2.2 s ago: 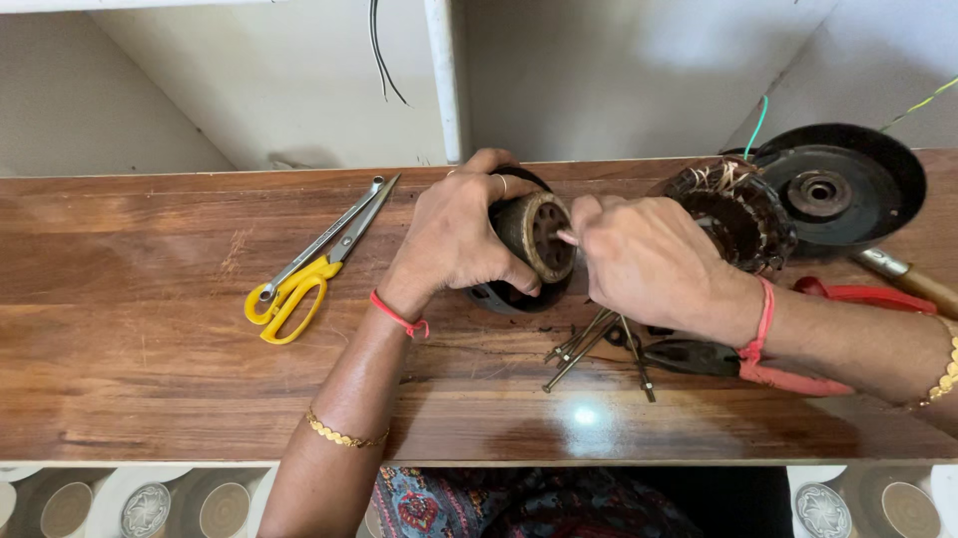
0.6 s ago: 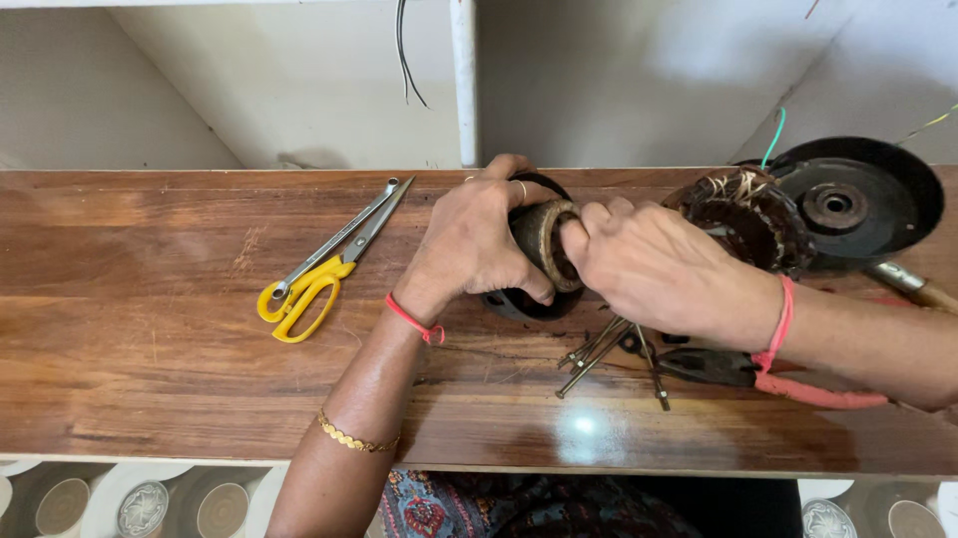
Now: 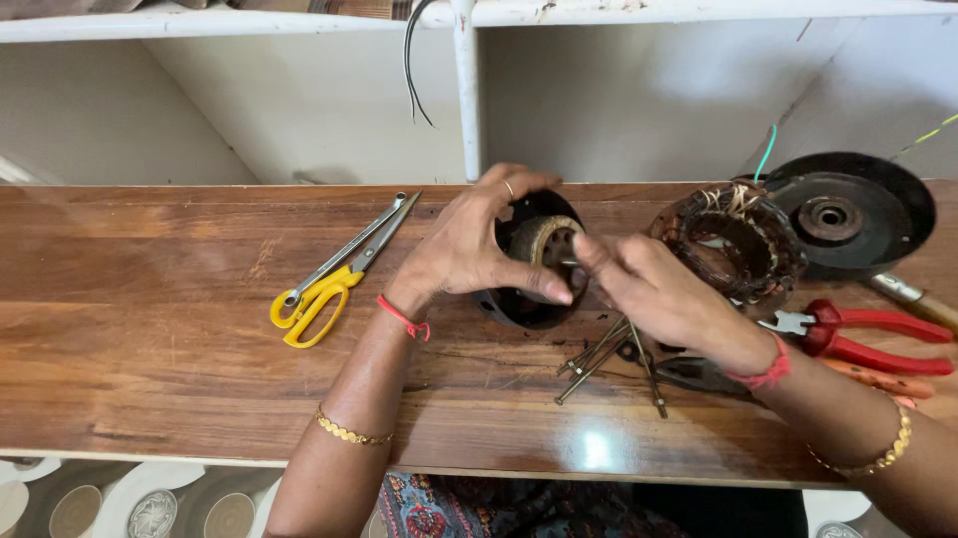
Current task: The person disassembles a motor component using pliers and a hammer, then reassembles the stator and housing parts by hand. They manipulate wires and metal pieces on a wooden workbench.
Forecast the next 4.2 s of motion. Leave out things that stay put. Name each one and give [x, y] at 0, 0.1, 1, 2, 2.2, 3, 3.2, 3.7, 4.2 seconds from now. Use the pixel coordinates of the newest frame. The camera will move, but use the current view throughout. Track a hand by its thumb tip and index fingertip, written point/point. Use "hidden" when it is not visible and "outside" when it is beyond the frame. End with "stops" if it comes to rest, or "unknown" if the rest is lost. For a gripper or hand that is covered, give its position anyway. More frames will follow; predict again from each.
piece of brown sandpaper: [585, 263] [629, 251] [583, 219] [559, 250] [548, 254] [565, 222] [543, 258] [537, 258] hidden
left hand: [567, 292]/[545, 173] [568, 267]/[507, 155] [548, 210]/[524, 174] [544, 199]/[548, 200] [545, 209]/[532, 224] [548, 214]/[516, 240] [551, 216]/[518, 238] [547, 226]/[542, 217] [564, 229]/[514, 251]
right hand: [583, 234]/[595, 277] [620, 199]/[615, 230] [593, 212]/[576, 200] [561, 314]/[567, 292] [536, 294]/[553, 271] [558, 230]/[566, 234] [531, 282]/[561, 227] [540, 283]/[557, 220] [564, 226]/[547, 239]

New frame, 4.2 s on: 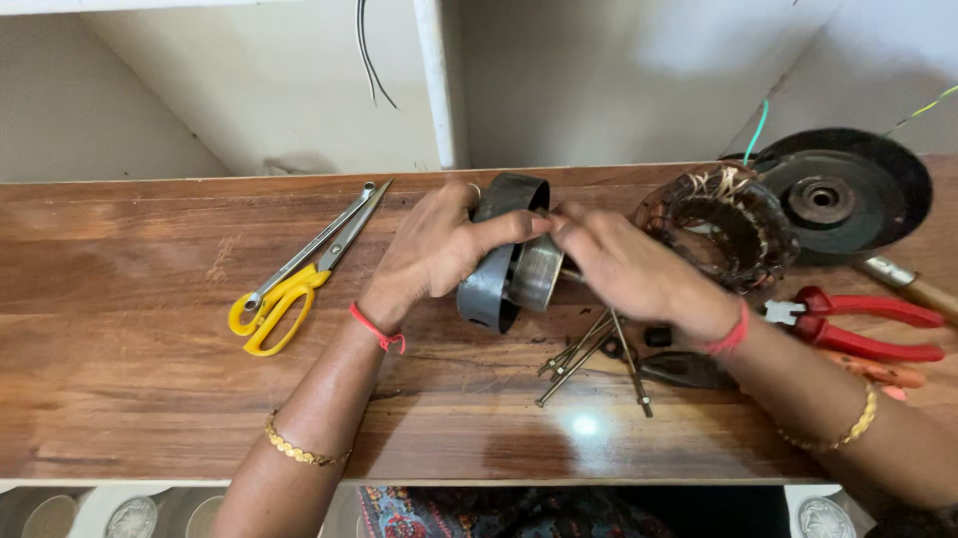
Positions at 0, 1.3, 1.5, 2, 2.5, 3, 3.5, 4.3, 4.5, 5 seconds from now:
motor rotor with black end cover: [512, 254] [495, 240] [495, 245] [519, 251] [516, 253] [503, 244] [502, 244] [506, 243] [499, 240] [501, 237]
piece of brown sandpaper: hidden [517, 251] [515, 258] [530, 269] [543, 279] [527, 269] [550, 265] [530, 272] [536, 251] [552, 264]
left hand: [541, 225]/[492, 248] [508, 195]/[503, 192] [516, 203]/[501, 213] [553, 224]/[491, 238] [546, 223]/[498, 244] [523, 214]/[498, 215] [509, 197]/[478, 196] [523, 207]/[521, 194] [502, 184]/[520, 179] [508, 195]/[517, 194]
right hand: [542, 221]/[527, 234] [518, 276]/[512, 225] [516, 293]/[521, 220] [542, 230]/[542, 212] [533, 270]/[560, 228] [526, 260]/[541, 215] [521, 300]/[527, 188] [505, 305]/[541, 206] [516, 312]/[519, 216] [513, 298]/[512, 225]

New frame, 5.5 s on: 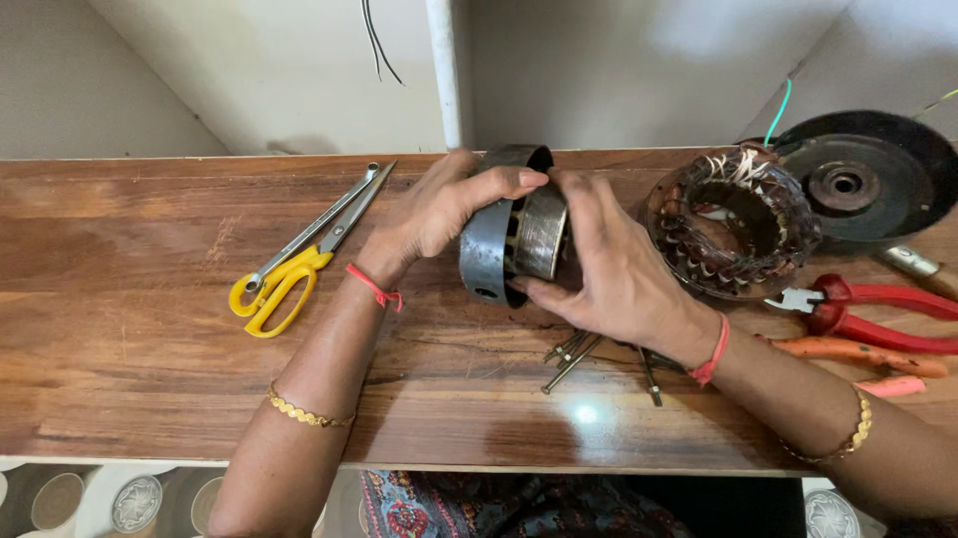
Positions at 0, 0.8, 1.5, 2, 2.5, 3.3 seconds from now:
piece of brown sandpaper: [570, 265] [581, 280] [613, 229] [601, 203] [589, 230] [590, 239]
left hand: [525, 184]/[534, 192] [519, 183]/[508, 197] [459, 164]/[486, 171] [461, 172]/[479, 178] [548, 197]/[505, 132] [530, 187]/[500, 133]
right hand: [526, 292]/[557, 190] [548, 270]/[545, 269] [605, 209]/[598, 219] [619, 200]/[600, 198] [577, 219]/[583, 188] [558, 206]/[583, 216]

